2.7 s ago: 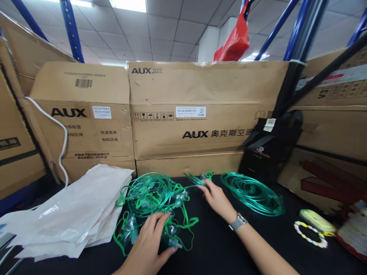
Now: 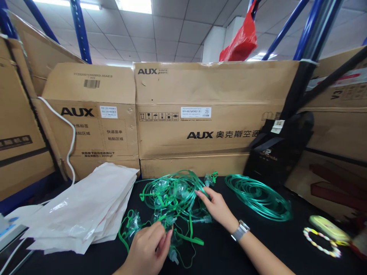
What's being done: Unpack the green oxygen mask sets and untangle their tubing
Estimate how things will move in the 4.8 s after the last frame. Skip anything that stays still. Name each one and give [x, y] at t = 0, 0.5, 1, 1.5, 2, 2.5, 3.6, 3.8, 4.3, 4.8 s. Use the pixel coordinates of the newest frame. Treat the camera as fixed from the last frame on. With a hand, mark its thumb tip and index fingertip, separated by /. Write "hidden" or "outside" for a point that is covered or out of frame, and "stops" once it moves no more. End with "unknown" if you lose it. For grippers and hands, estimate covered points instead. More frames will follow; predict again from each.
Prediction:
coil of green tubing: [182, 188] [184, 189] [185, 190] [186, 189] [185, 189] [192, 188] [191, 189] [196, 188] [194, 187] [195, 191]
green oxygen mask with strap: [201, 212] [208, 217] [206, 217] [217, 216] [212, 219] stops
right hand: [198, 191]/[202, 199] [201, 192]/[205, 199] [200, 200]/[199, 205] [207, 186]/[207, 190] [196, 199]/[194, 202] [213, 189]/[206, 185] [205, 195]/[202, 195] [205, 203]/[197, 203] [206, 194]/[202, 195] [198, 199]/[196, 200]

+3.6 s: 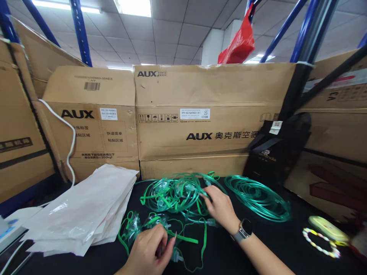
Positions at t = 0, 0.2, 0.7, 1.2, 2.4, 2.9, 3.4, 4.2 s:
coil of green tubing: [190, 190] [196, 189] [193, 188] [194, 192] [181, 203] [174, 191] [189, 197] [186, 196]
green oxygen mask with strap: hidden hidden hidden hidden hidden hidden [241, 163] [168, 202]
green oxygen mask with strap: [174, 248] [174, 248] [174, 248] [174, 248] [167, 256] [164, 247] [160, 239] [153, 228]
left hand: [169, 237]/[165, 250] [169, 235]/[166, 245] [170, 237]/[165, 247] [170, 235]/[163, 250] [166, 226]/[164, 233] [157, 205]/[150, 215] [175, 248]/[180, 236] [168, 225]/[154, 200]
right hand: [204, 196]/[201, 196] [205, 205]/[197, 204] [205, 195]/[201, 196] [198, 200]/[195, 202] [183, 229]/[176, 219] [203, 200]/[196, 195] [233, 174]/[231, 180] [193, 210]/[189, 207]

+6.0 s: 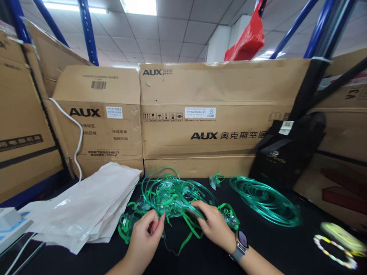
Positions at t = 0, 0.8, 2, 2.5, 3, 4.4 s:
coil of green tubing: [189, 197] [190, 197] [186, 199] [185, 200] [184, 200] [203, 187]
green oxygen mask with strap: [170, 202] [171, 201] [176, 219] [175, 225] [173, 218] [185, 218]
left hand: [162, 216]/[152, 231] [163, 215]/[156, 226] [168, 214]/[164, 227] [167, 216]/[166, 225] [166, 212]/[163, 224] [165, 206]/[158, 208]
right hand: [201, 216]/[190, 208] [200, 213]/[191, 207] [188, 220]/[188, 225] [186, 225]/[191, 235] [196, 218]/[184, 221] [212, 182]/[211, 180]

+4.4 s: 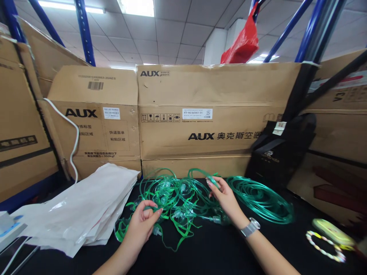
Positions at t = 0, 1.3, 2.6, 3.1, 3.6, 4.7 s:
coil of green tubing: [201, 187] [233, 177] [226, 188] [218, 189] [225, 181] [248, 192]
left hand: [163, 206]/[156, 208] [164, 210]/[152, 220] [163, 210]/[151, 224] [162, 211]/[151, 225] [163, 210]/[152, 224] [162, 210]/[155, 223]
right hand: [209, 182]/[208, 180] [257, 172]/[256, 172] [235, 191]/[238, 191] [228, 194]/[228, 195] [236, 180]/[235, 180] [260, 179]/[257, 181]

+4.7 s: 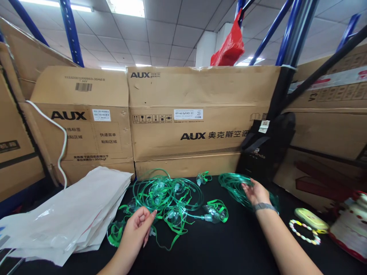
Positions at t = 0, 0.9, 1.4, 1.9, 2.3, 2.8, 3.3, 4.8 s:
left hand: [155, 210]/[148, 223] [157, 211]/[146, 224] [189, 266]/[203, 260] [195, 272]/[208, 268] [195, 271]/[207, 267] unknown
right hand: [249, 175]/[246, 176] [198, 195]/[192, 195] [156, 231]/[151, 224] [156, 230]/[152, 223] [156, 230]/[153, 223] [156, 229]/[153, 221] [156, 229]/[153, 222] [178, 210]/[168, 201]

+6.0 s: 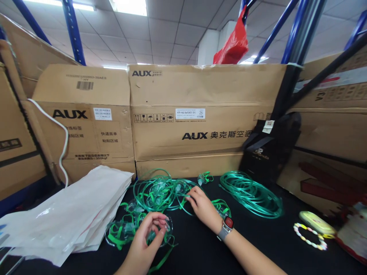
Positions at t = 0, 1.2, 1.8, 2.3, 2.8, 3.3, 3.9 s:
green oxygen mask with strap: [221, 210] [226, 208] [201, 218] [175, 248] [165, 246] hidden hidden
coil of green tubing: [185, 196] [183, 193] [190, 186] [182, 191] [184, 198] stops
left hand: [165, 225]/[166, 219] [163, 225]/[154, 238] [162, 223]/[151, 238] [181, 253]/[177, 231] [169, 231]/[175, 228] [171, 232]/[174, 237] [171, 232]/[173, 231]
right hand: [188, 196]/[186, 199] [191, 188]/[191, 188] [209, 177]/[209, 182] [183, 202]/[181, 205] [188, 194]/[187, 218] [185, 197]/[189, 225] [185, 199]/[190, 229]

